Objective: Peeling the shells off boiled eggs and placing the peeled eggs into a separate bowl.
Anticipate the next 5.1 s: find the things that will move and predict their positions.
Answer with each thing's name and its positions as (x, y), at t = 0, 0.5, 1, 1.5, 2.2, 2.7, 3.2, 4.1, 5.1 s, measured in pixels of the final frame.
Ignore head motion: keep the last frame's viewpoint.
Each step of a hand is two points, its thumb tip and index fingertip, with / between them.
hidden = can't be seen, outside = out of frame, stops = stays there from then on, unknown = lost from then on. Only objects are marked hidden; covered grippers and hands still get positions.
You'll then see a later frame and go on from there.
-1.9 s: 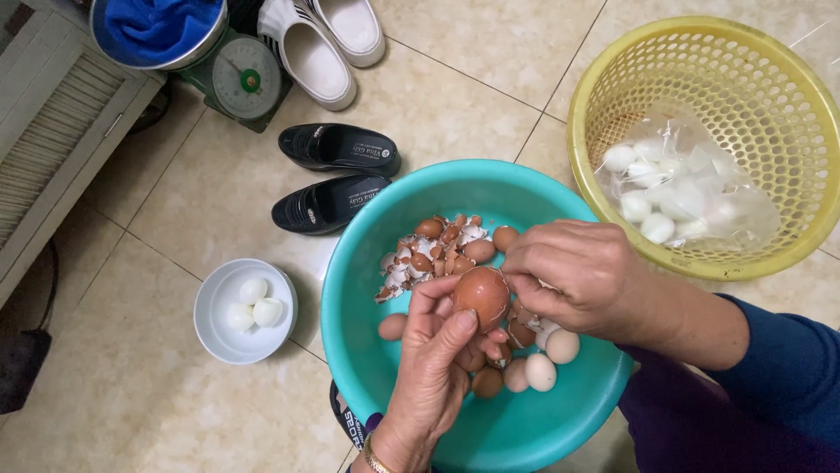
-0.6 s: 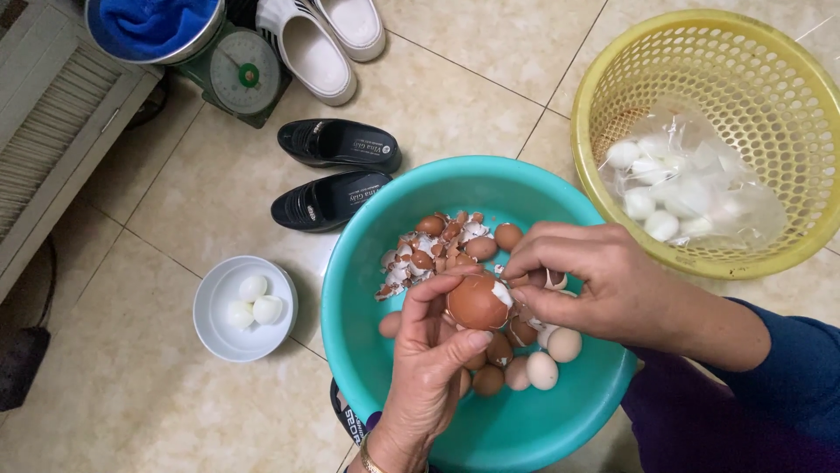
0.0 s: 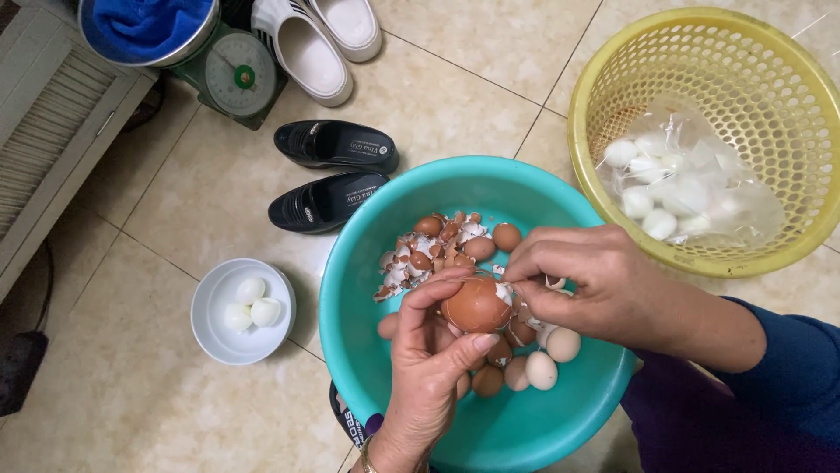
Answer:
left hand: (492, 343)/(461, 288) (472, 337)/(459, 275) (477, 335)/(460, 275) (481, 339)/(461, 278) (485, 343)/(463, 280) (486, 343)/(466, 282) (470, 337)/(460, 275) (487, 346)/(463, 291) (446, 309)/(476, 284)

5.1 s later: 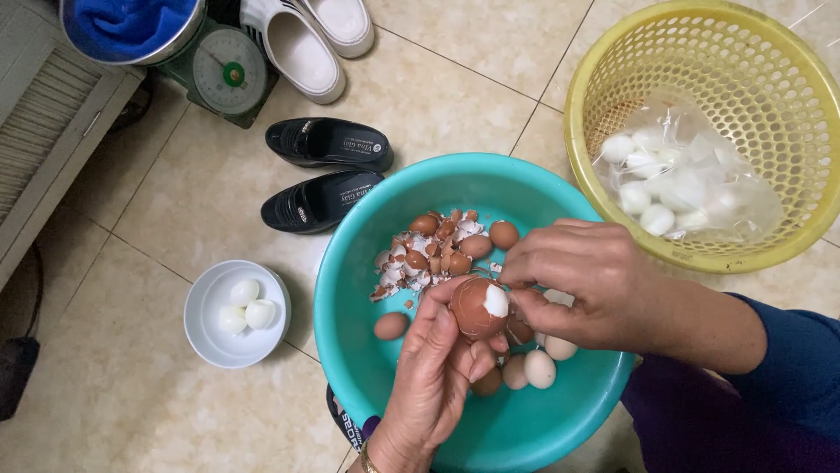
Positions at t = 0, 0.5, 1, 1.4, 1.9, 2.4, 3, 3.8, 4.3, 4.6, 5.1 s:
brown boiled egg: (479, 306) (479, 307) (480, 310) (476, 309) (478, 315) (482, 313) (484, 314) (481, 332) (476, 349) (470, 351) (458, 335)
left hand: (440, 309)/(470, 283) (445, 310)/(470, 282) (444, 308)/(473, 285) (471, 330)/(473, 279) (455, 326)/(474, 286) (460, 323)/(476, 288) (462, 321)/(478, 288) (450, 322)/(493, 306) (447, 321)/(488, 318) (437, 305)/(495, 328) (434, 293)/(491, 320)
right hand: (521, 296)/(513, 284) (519, 293)/(510, 283) (526, 287)/(518, 280) (529, 296)/(519, 287) (515, 289)/(516, 280) (518, 296)/(514, 286) (525, 291)/(514, 282) (534, 290)/(524, 281) (536, 270)/(532, 267) (535, 252)/(531, 246) (494, 337)/(481, 318)

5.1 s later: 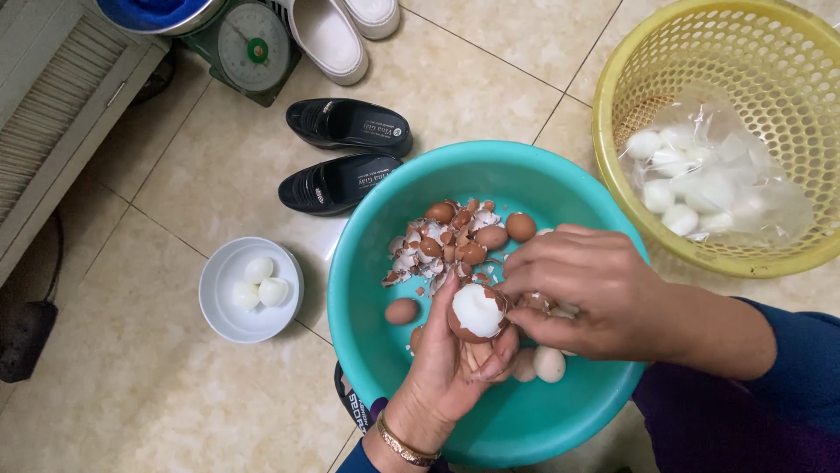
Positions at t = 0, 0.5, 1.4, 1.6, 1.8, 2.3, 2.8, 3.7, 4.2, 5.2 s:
brown boiled egg: (476, 313) (481, 312) (523, 332) (508, 304) (474, 277) (464, 277) (483, 281) (505, 303) (506, 325) (497, 327)
left hand: (454, 270)/(511, 300) (448, 272)/(510, 302) (479, 289)/(537, 313) (472, 282)/(509, 287) (438, 274)/(468, 252) (432, 281)/(458, 247) (457, 293)/(463, 253) (476, 294)/(486, 264) (475, 302)/(497, 288) (455, 288)/(498, 297)
right hand: (515, 315)/(505, 294) (527, 301)/(519, 283) (530, 291)/(525, 283) (527, 325)/(516, 319) (532, 347)/(517, 347) (536, 289)/(524, 284) (530, 297)/(534, 294) (534, 292)/(520, 273) (543, 292)/(547, 286) (528, 312)/(508, 295)

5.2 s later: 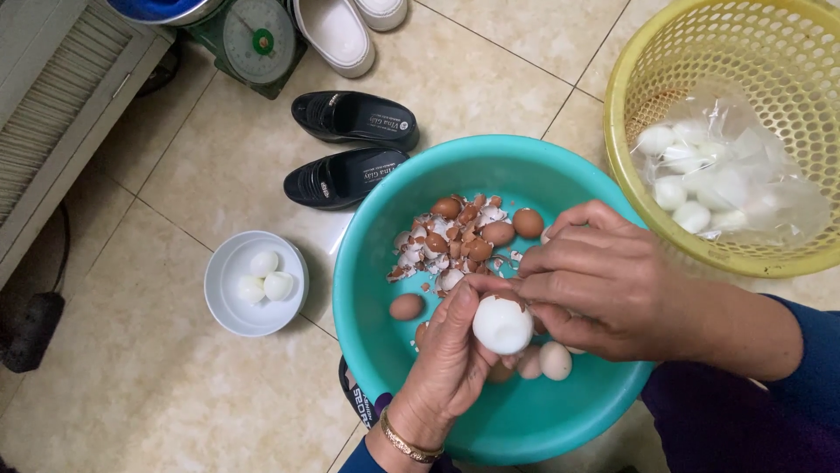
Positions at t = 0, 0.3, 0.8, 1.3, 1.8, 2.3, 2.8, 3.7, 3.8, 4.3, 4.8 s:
brown boiled egg: (503, 323) (507, 326) (503, 337) (513, 333) (519, 336) (517, 341) (518, 340) (527, 345) (525, 341) (519, 333) (520, 319)
left hand: (461, 283)/(505, 292) (471, 287)/(506, 294) (477, 291)/(516, 305) (491, 297)/(508, 299) (502, 302)/(505, 313) (500, 310)/(515, 303) (501, 306)/(511, 302) (517, 330)/(522, 300) (512, 331)/(513, 286) (508, 323)/(504, 293) (508, 318)/(504, 280)
right hand: (535, 309)/(514, 292) (535, 307)/(523, 293) (554, 290)/(541, 284) (540, 317)/(533, 301) (547, 310)/(548, 308) (563, 296)/(568, 293) (541, 317)/(535, 307) (555, 298)/(549, 297) (563, 285)/(547, 276) (543, 316)/(542, 309) (561, 275)/(562, 266)

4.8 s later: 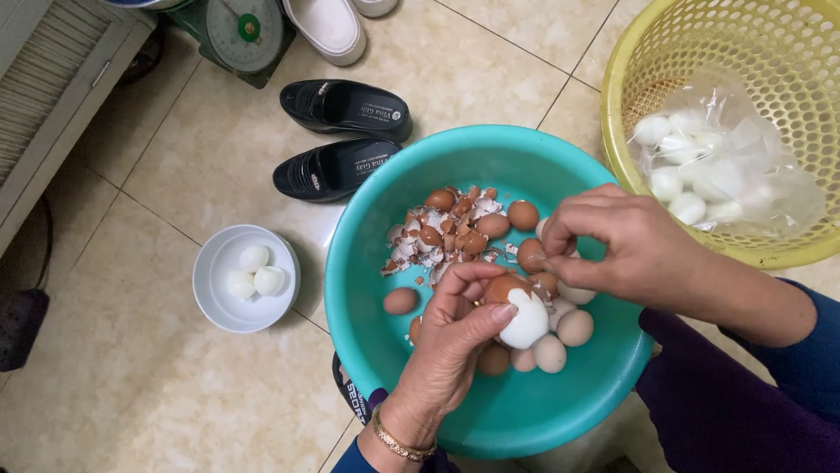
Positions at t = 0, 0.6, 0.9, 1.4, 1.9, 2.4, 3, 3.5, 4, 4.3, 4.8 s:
left hand: (505, 312)/(500, 273) (524, 325)/(508, 277) (533, 325)/(513, 280) (532, 323)/(515, 280) (506, 314)/(501, 272) (485, 295)/(498, 260) (499, 300)/(497, 266) stops
right hand: (559, 267)/(560, 258) (547, 297)/(546, 289) (543, 303)/(543, 292) (557, 290)/(553, 284) (568, 282)/(566, 278) (570, 272)/(573, 261) (544, 303)/(540, 290) (547, 278)/(548, 278) (545, 288)/(537, 277) (546, 292)/(543, 286) (549, 278)/(552, 279)

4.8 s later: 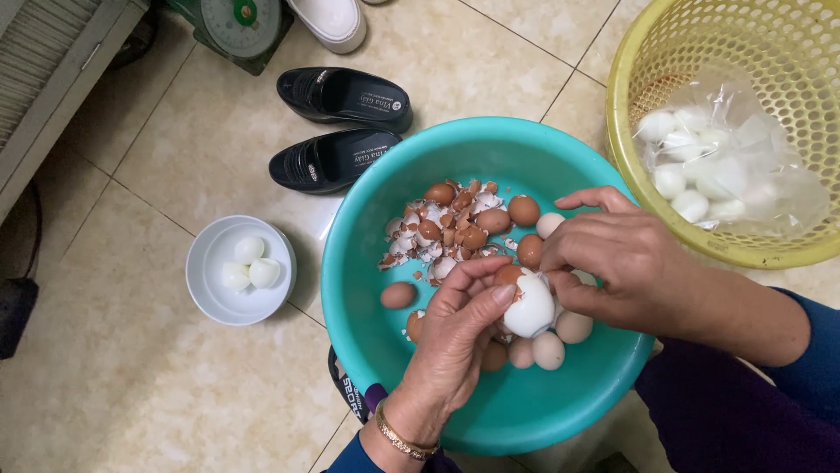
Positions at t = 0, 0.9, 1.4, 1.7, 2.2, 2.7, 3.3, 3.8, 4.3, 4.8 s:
brown boiled egg: (525, 302) (523, 306) (526, 308) (527, 309) (516, 295) (519, 292) (526, 296) (513, 289) (507, 287) (502, 286)
left hand: (504, 292)/(508, 262) (509, 295)/(512, 266) (513, 300)/(516, 270) (511, 302)/(516, 269) (486, 292)/(498, 253) (495, 297)/(497, 254) (508, 307)/(501, 259) (515, 303)/(501, 250) (492, 280)/(499, 250) (485, 278)/(493, 253)
right hand: (552, 274)/(555, 275) (552, 288)/(551, 283) (549, 286)/(546, 277) (559, 287)/(558, 281) (572, 258)/(570, 250) (556, 286)/(540, 264) (569, 288)/(562, 276) (570, 289)/(559, 280) (560, 264)/(553, 254) (540, 285)/(532, 274)

